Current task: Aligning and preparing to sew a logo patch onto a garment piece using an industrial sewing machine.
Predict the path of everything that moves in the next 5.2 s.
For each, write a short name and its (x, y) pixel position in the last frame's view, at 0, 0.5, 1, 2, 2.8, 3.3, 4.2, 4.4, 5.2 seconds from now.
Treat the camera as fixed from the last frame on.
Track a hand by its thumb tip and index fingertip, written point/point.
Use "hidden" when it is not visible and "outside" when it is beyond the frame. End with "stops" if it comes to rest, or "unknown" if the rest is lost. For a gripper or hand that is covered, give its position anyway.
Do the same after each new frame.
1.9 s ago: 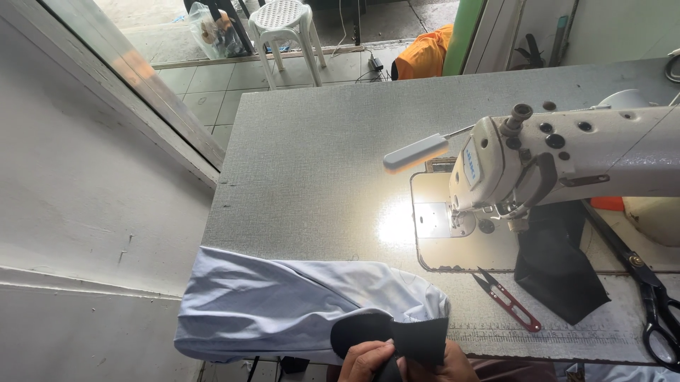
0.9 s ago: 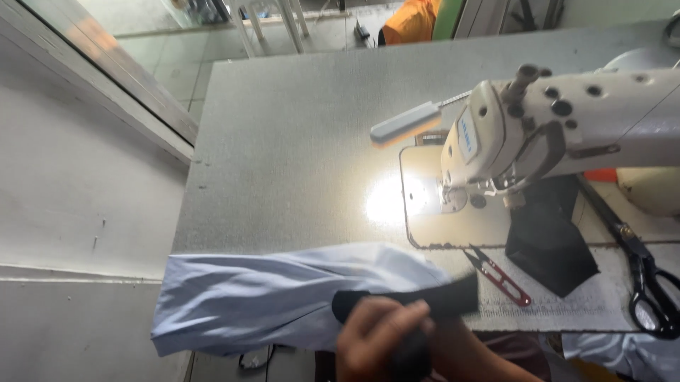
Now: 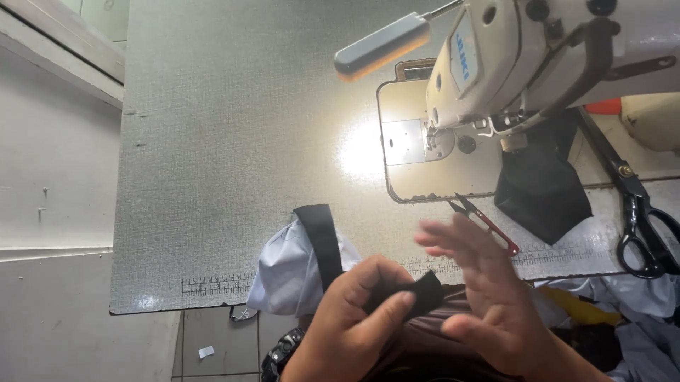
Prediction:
light blue garment with black patterned collar: (313, 267) (427, 273) (409, 261) (407, 256) (408, 258) (407, 257) (406, 263) (406, 263) (404, 237)
red thread snips: (489, 225) (489, 225) (489, 225) (489, 225) (489, 225) (489, 225) (495, 208) (488, 232) (438, 239)
left hand: (410, 296)/(410, 292) outside/(609, 347) (382, 232)/(385, 244) (385, 242)/(386, 242) (384, 242)/(385, 246) (383, 242)/(383, 246) (382, 240)/(378, 249) (387, 244)/(376, 252) (401, 204)/(403, 206)
right hand: (449, 324)/(457, 219) (652, 314)/(655, 318) (445, 214)/(445, 213) (451, 248)/(450, 209) (434, 228)/(431, 210) (438, 233)/(446, 209) (500, 205)/(490, 190) (484, 224)/(472, 219) (421, 231)/(431, 204)

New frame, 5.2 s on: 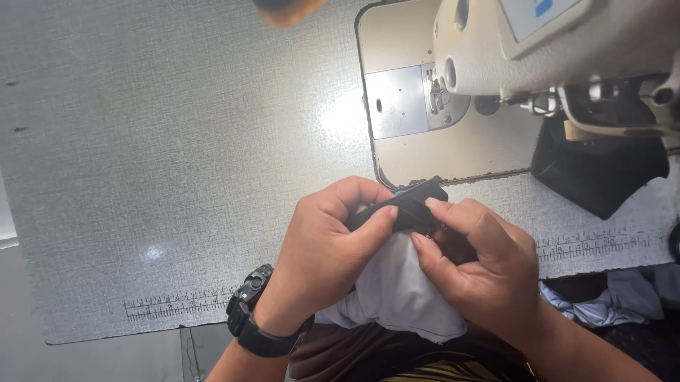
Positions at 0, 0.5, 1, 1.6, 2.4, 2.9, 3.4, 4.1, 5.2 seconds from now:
light blue garment with black patterned collar: (395, 255) (394, 250) (395, 254) (419, 254) (408, 268) stops
red thread snips: (438, 225) (432, 223) (432, 225) (472, 229) (464, 310) stops
left hand: (391, 211)/(394, 210) (388, 205)/(395, 210) (390, 212)/(392, 213) (409, 258)/(400, 278) (425, 315)/(427, 318) stops
right hand: (418, 239)/(432, 208) (416, 232)/(428, 204) (416, 230)/(426, 205) (458, 250)/(461, 212) (469, 324)/(473, 290) (471, 318)/(474, 291) (470, 319)/(474, 290) (474, 325)/(474, 288) (477, 323)/(471, 289)

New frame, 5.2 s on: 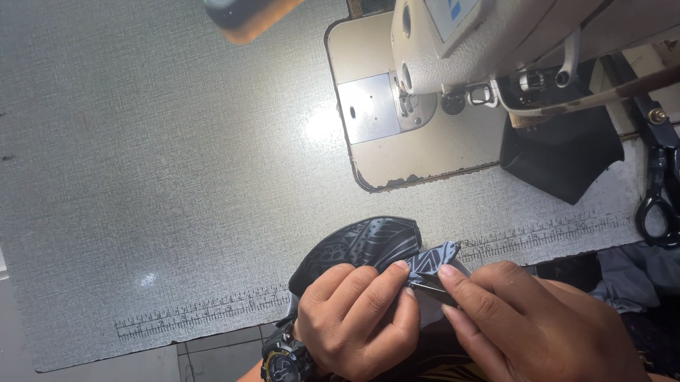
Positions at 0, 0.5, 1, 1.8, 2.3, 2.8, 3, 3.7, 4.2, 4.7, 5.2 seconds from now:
light blue garment with black patterned collar: (385, 256) (386, 256) (393, 253) (383, 275) stops
red thread snips: (442, 293) (434, 287) (442, 288) (435, 249) (422, 254) (413, 253) (412, 253) (420, 259) stops
left hand: (405, 296)/(405, 304) (406, 300)/(407, 299) (405, 298)/(402, 287) (369, 244)/(374, 251) (377, 252)/(373, 264) stops
right hand: (456, 306)/(447, 273) (454, 299)/(440, 280) (453, 304)/(447, 268) (417, 262)/(415, 228) (416, 259)/(421, 230) (410, 261)/(410, 232) (409, 264)/(408, 231) (408, 265)/(409, 228) (410, 263)/(411, 233) stops

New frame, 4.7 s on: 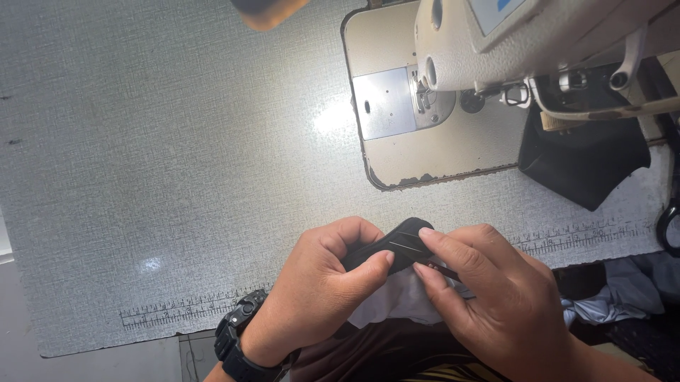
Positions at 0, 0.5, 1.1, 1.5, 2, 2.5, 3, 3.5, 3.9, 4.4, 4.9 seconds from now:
red thread snips: (433, 263) (432, 263) (433, 263) (448, 263) (434, 264) (419, 258) (458, 258) (432, 258) (428, 252) (429, 256) (433, 258)
left hand: (387, 257)/(381, 266) (388, 256)/(382, 266) (389, 257)/(385, 267) (390, 258)/(385, 266) (390, 257)/(384, 268) (390, 260)/(387, 266) (392, 261)/(389, 268) (380, 246)/(387, 254) (377, 244)/(384, 253) (378, 245)/(387, 255) (379, 248)/(384, 259)
right hand: (421, 264)/(424, 234) (422, 266)/(425, 236) (422, 267)/(425, 237) (433, 270)/(429, 230) (423, 268)/(427, 239) (422, 267)/(416, 242) (441, 260)/(441, 228) (424, 269)/(424, 235) (418, 257)/(416, 225) (419, 264)/(419, 229) (422, 264)/(421, 230)

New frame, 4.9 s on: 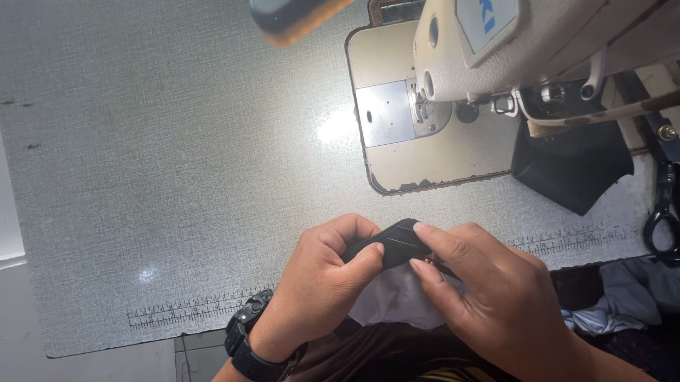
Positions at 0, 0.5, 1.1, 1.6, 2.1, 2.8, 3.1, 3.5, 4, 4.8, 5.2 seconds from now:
light blue garment with black patterned collar: (391, 274) (415, 278) (387, 280) (389, 283) (387, 281) (387, 278) (387, 276) (383, 276) (393, 278) (384, 274) (384, 275)
red thread snips: (429, 258) (468, 197) (479, 204) stops
left hand: (378, 249)/(383, 260) (399, 269)/(395, 271) (396, 309)/(391, 309) (392, 314)/(392, 315) (396, 308)/(394, 311) (395, 310)/(393, 311) (394, 309)/(393, 315) (390, 310)/(390, 312) (384, 300)/(386, 310) (394, 310)/(390, 314) (388, 309)/(388, 315)
right hand: (419, 263)/(418, 231) (447, 235)/(449, 199) (422, 308)/(429, 298) (418, 300)/(408, 297) (420, 297)/(414, 297) (411, 303)/(410, 302) (411, 300)/(411, 302) (417, 301)/(413, 299) (426, 288)/(444, 300) (415, 296)/(416, 304) (418, 296)/(414, 302)

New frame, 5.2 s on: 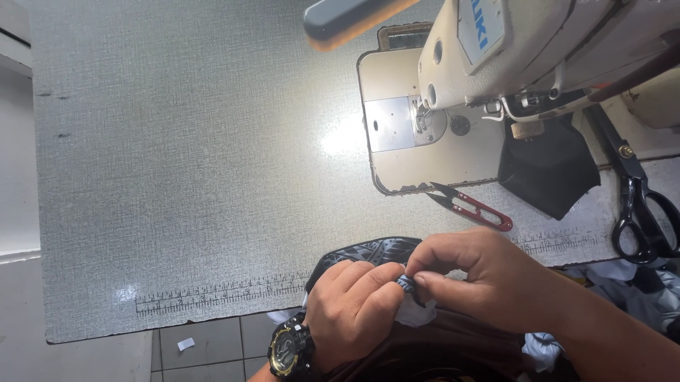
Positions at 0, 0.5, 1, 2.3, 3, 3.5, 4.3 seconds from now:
light blue garment with black patterned collar: (388, 260) (398, 264) (393, 271) (400, 286) (392, 286) (389, 293) (389, 293)
left hand: (393, 286)/(391, 294) (390, 281)/(387, 304) (403, 316)/(366, 359) (374, 243)/(378, 228) (373, 242)/(375, 260) (369, 253)/(364, 274) (365, 261)/(369, 270)
right hand: (417, 280)/(414, 287) (416, 292)/(433, 306) (430, 276)/(435, 275) (497, 336)/(492, 328) (465, 336)/(449, 295) (515, 284)/(516, 297) unknown

